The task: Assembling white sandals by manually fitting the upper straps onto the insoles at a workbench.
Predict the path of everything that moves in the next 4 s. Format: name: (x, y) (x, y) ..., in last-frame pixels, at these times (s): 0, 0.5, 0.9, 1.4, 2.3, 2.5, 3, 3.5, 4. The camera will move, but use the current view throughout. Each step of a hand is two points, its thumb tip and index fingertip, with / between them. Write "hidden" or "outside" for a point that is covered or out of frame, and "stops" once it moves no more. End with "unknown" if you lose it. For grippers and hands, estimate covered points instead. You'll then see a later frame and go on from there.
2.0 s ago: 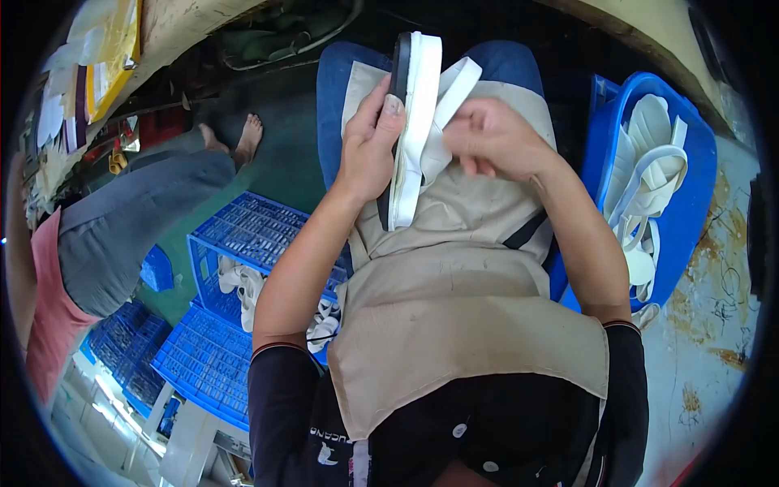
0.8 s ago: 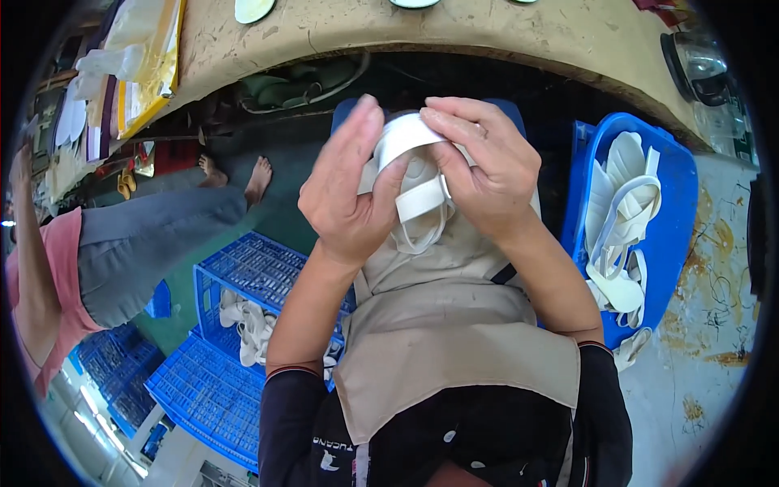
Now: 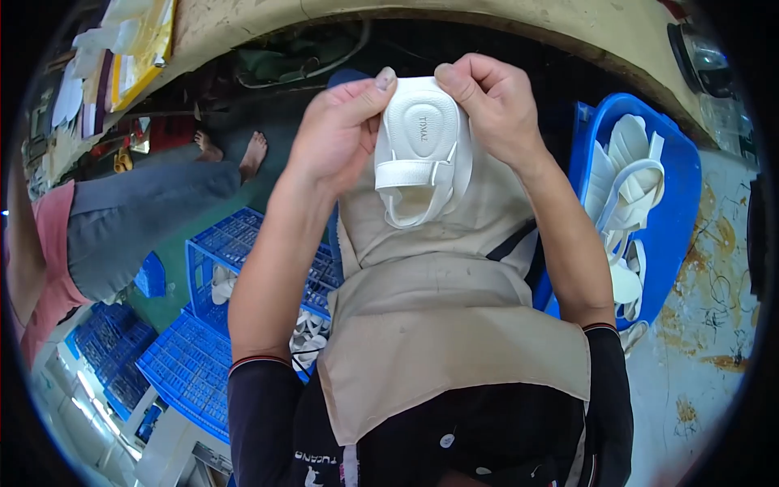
white sandal with black sole: (421, 149) (400, 144) (397, 139) (424, 155) (447, 164) (460, 176) (466, 177) (473, 188) (473, 171)
left hand: (389, 76)/(405, 96) (368, 83)/(378, 88) (370, 82)/(381, 90) (412, 72)/(402, 116) (443, 99)/(435, 135) (444, 114)/(448, 150) (425, 181)/(428, 179) (453, 180)/(457, 181) (427, 179)/(439, 166)
right hand: (436, 71)/(438, 91) (382, 53)/(397, 94) (386, 60)/(386, 104) (427, 140)/(425, 125) (458, 134)/(460, 112) (484, 146)/(478, 122) (494, 153)/(477, 137) (507, 171)/(485, 158) (473, 160)/(468, 140)

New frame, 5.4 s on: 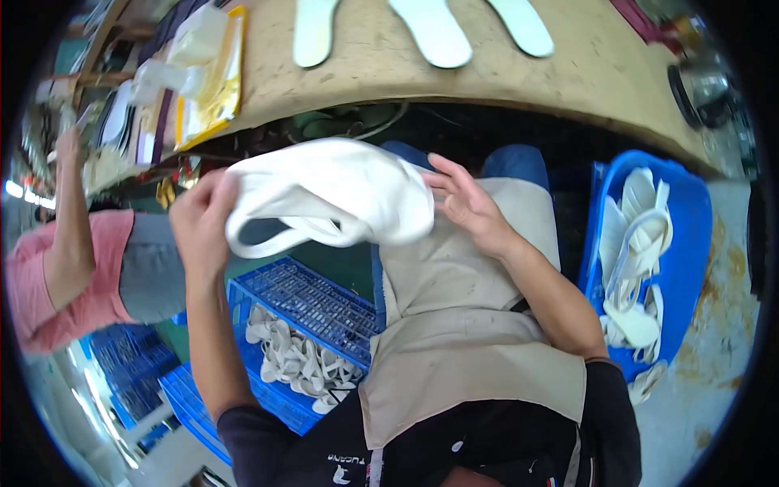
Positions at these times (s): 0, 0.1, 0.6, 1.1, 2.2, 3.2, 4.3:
white sandal with black sole: (331, 195) (367, 181) (409, 226) (406, 232) (385, 251) (388, 271) (480, 248)
left hand: (235, 187)/(242, 188) (274, 230)/(277, 226) (388, 197)/(384, 170) (374, 183)/(389, 188) (321, 225)/(351, 219) (294, 243)/(352, 230) (462, 225)/(470, 214)
right hand: (415, 207)/(404, 172) (435, 173)/(437, 128) (411, 175)/(403, 154) (405, 170)/(404, 182) (361, 203)/(391, 222) (389, 240)/(400, 247) (494, 220)/(473, 216)

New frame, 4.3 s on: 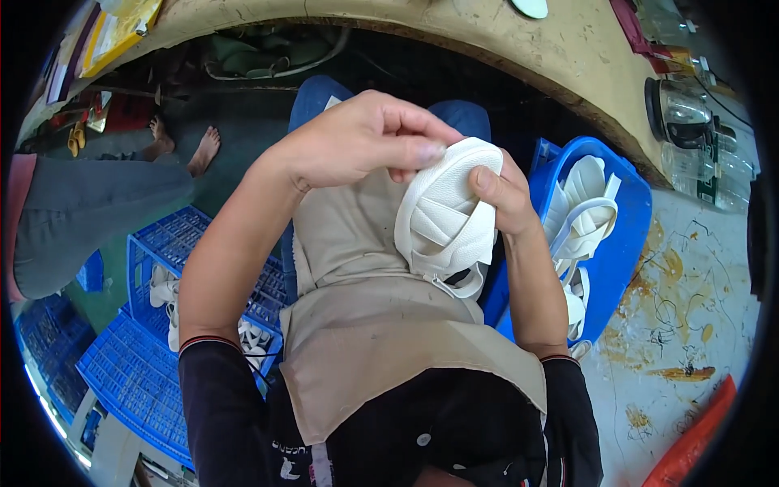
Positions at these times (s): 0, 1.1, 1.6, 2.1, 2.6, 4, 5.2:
white sandal with black sole: (448, 209) (441, 212) (447, 217) (463, 217) (475, 216) (488, 245) (455, 182)
left hand: (434, 174)/(444, 163) (455, 125)/(446, 146) (451, 133)/(455, 139) (444, 152)/(446, 165) (451, 170)/(456, 178) (458, 213)/(455, 214) (467, 107)/(463, 124)
right hand: (471, 178)/(439, 168) (458, 170)/(436, 169) (466, 176)/(444, 172) (483, 180)/(470, 165) (500, 190)/(480, 176) (528, 221)/(502, 206) (462, 162)/(443, 155)

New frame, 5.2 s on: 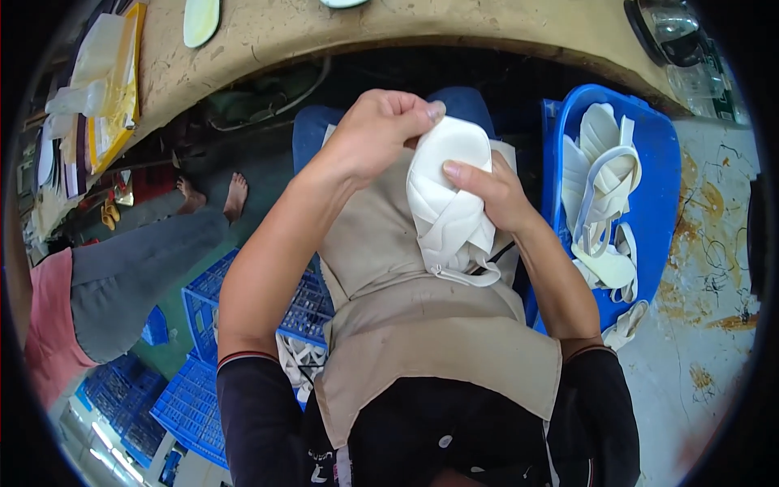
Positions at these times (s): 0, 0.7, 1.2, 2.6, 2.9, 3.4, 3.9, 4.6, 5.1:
white sandal with black sole: (450, 195) (359, 182) (369, 198) (387, 177) (400, 194) (406, 200) (429, 202) hidden hidden
white strapped sandal upper: (627, 259) (627, 259) (627, 259) (627, 259) (627, 259) (627, 259) (627, 259) (627, 259) (724, 269)
left hand: (438, 121)/(442, 136) (313, 138)/(343, 134) (290, 176)/(314, 161) (334, 266)/(338, 244) (316, 170)/(335, 170) (358, 173)/(364, 164) (420, 207)/(403, 160) (306, 227)/(302, 192) (539, 198)/(554, 127)
right hand: (450, 175)/(436, 170) (424, 139)/(398, 136) (372, 200)/(365, 173) (410, 100)/(390, 127) (375, 156)/(380, 176) (401, 153)/(401, 160) (428, 178)/(428, 162) (649, 219)/(651, 220) (703, 278)/(717, 275)

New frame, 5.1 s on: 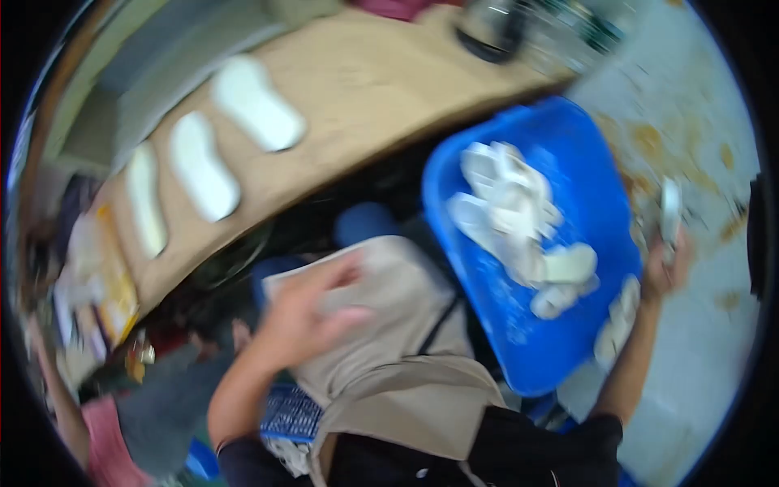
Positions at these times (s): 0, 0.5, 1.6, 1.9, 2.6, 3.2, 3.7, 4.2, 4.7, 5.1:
white strapped sandal upper: (668, 219) (299, 345) (294, 329) (291, 337) (296, 327) (313, 352) (285, 340) (286, 361) (275, 358) (283, 361)
black sole with white top: (258, 103) (209, 107) (329, 329) (313, 338) (303, 350) (305, 381) (303, 339) (290, 366) (281, 368) (288, 373)
left hand: (368, 316)/(360, 254) (259, 351)/(248, 327) (256, 329)/(270, 312) (258, 330)/(273, 315) (261, 345)/(279, 329) (293, 389)/(292, 352) (251, 355)/(264, 332) (244, 349)/(257, 337) (246, 349)/(256, 345) (251, 349)/(266, 344)
right hand: (659, 234)/(671, 221) (213, 138)/(226, 102) (338, 335)/(330, 322) (331, 335)/(330, 322) (324, 353)/(337, 339) (323, 373)/(345, 364) (299, 333)/(288, 320) (306, 369)/(282, 328) (302, 373)/(271, 330) (307, 383)/(277, 334)

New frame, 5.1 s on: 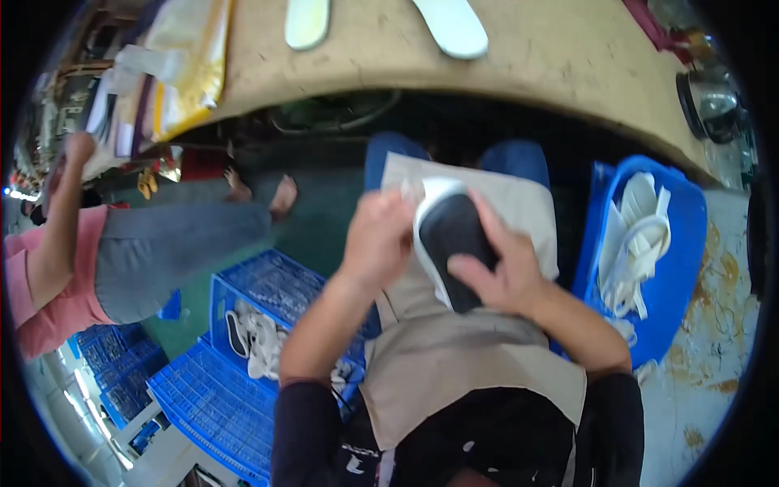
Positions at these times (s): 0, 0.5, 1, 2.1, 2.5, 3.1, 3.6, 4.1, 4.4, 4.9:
white strapped sandal upper: (426, 231) (456, 214) (474, 222) (448, 212) (453, 209) (443, 217) (432, 175) (464, 205) (472, 220) (483, 213)
black sole with white top: (456, 247) (484, 219) (497, 224) (429, 210) (434, 206) (423, 215) (401, 159) (456, 151) hidden hidden
left hand: (410, 197)/(430, 201) (460, 203)/(472, 206) (468, 245)/(468, 265) (423, 191)/(428, 175) (433, 189)/(435, 170) (422, 195)/(419, 177) (395, 166)/(410, 150) (444, 184)/(444, 158) (450, 187)/(445, 166) (455, 159)/(465, 174)
right hand: (455, 270)/(463, 197) (477, 228)/(487, 172) (487, 260)/(504, 186) (461, 195)/(454, 183) (458, 194)/(446, 183) (444, 262)/(438, 253) (479, 210)/(468, 204) (476, 176)/(473, 152) (493, 184)/(492, 167) (500, 150)/(494, 163)

